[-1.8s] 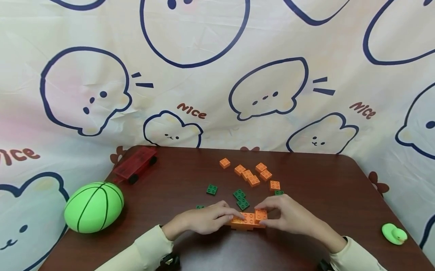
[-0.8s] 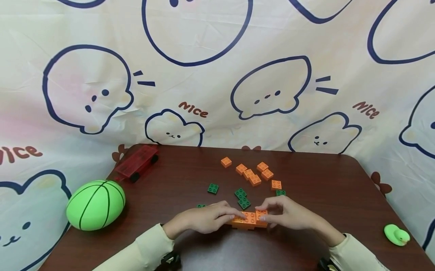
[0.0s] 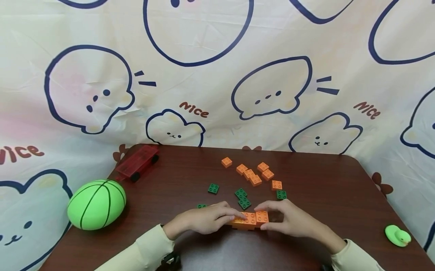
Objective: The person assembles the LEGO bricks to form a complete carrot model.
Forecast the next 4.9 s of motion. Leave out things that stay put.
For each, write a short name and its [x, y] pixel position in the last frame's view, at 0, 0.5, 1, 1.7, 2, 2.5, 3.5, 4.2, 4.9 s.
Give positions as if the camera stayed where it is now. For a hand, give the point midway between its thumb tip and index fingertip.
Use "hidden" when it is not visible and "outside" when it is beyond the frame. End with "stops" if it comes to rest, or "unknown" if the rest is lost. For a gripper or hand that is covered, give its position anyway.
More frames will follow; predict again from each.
orange square LEGO brick: [256, 180] [256, 180] [256, 180] [256, 180] [256, 180] [256, 180] [256, 181] [244, 189] [238, 212]
left hand: [235, 219] [236, 219] [236, 219] [233, 217] [231, 217] [232, 218] [227, 216] stops
right hand: [254, 218] [259, 226] [260, 227] [258, 224] [257, 225] [256, 212] [252, 185] [241, 195] [234, 218]

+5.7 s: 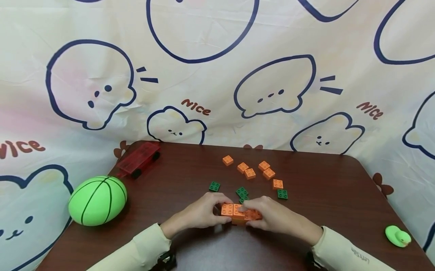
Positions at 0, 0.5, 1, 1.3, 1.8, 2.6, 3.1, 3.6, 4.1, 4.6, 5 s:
orange square LEGO brick: [250, 173] [250, 173] [250, 173] [250, 173] [250, 173] [250, 173] [250, 173] [254, 181] [253, 201] [250, 210] [251, 210]
right hand: [239, 220] [239, 220] [238, 220] [239, 220] [241, 221] [250, 181] [246, 178] [251, 184] [251, 208] [248, 216] [251, 220]

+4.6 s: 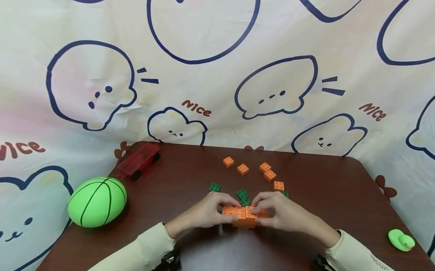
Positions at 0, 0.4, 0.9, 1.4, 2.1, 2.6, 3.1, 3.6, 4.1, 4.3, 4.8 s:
left hand: [236, 214] [236, 214] [236, 213] [236, 213] [231, 217] [231, 218] [233, 215] [231, 216] [224, 191] [218, 173] [225, 166]
right hand: [248, 219] [252, 223] [252, 225] [251, 224] [250, 224] [251, 224] [260, 206] [273, 191] [274, 189] [265, 197] [245, 223]

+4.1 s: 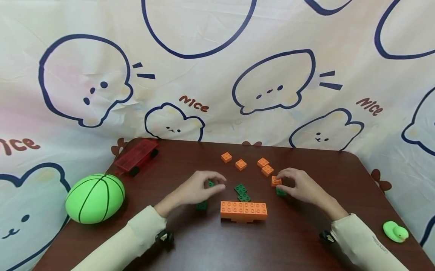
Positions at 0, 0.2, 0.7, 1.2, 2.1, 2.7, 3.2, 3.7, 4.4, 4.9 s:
orange square LEGO brick: [226, 157] [226, 157] [228, 157] [223, 170] [230, 188] [230, 204] stops
left hand: [222, 186] [216, 169] [223, 162] [220, 172] [231, 190] [230, 207] [228, 211] [229, 210] [228, 210] [231, 208]
right hand: [271, 184] [263, 192] [243, 218] stops

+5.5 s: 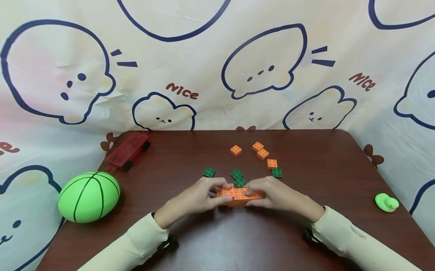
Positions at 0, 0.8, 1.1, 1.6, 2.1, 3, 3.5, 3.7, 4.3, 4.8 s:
orange square LEGO brick: [236, 151] [236, 151] [236, 151] [235, 151] [235, 150] [236, 150] [240, 152] [240, 157] [243, 178] [240, 190]
right hand: [243, 203] [243, 199] [239, 173] [234, 153] [231, 152] [233, 155] [236, 156] [237, 162] [241, 185] [238, 196]

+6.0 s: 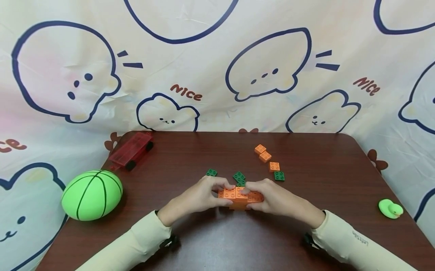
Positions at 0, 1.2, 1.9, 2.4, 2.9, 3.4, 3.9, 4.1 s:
orange square LEGO brick: [274, 166] [274, 166] [274, 166] [274, 167] [274, 166] [273, 164] [261, 171] [256, 180]
right hand: [242, 204] [241, 204] [263, 168] [268, 167] [269, 169] [267, 165] [257, 175] [254, 187]

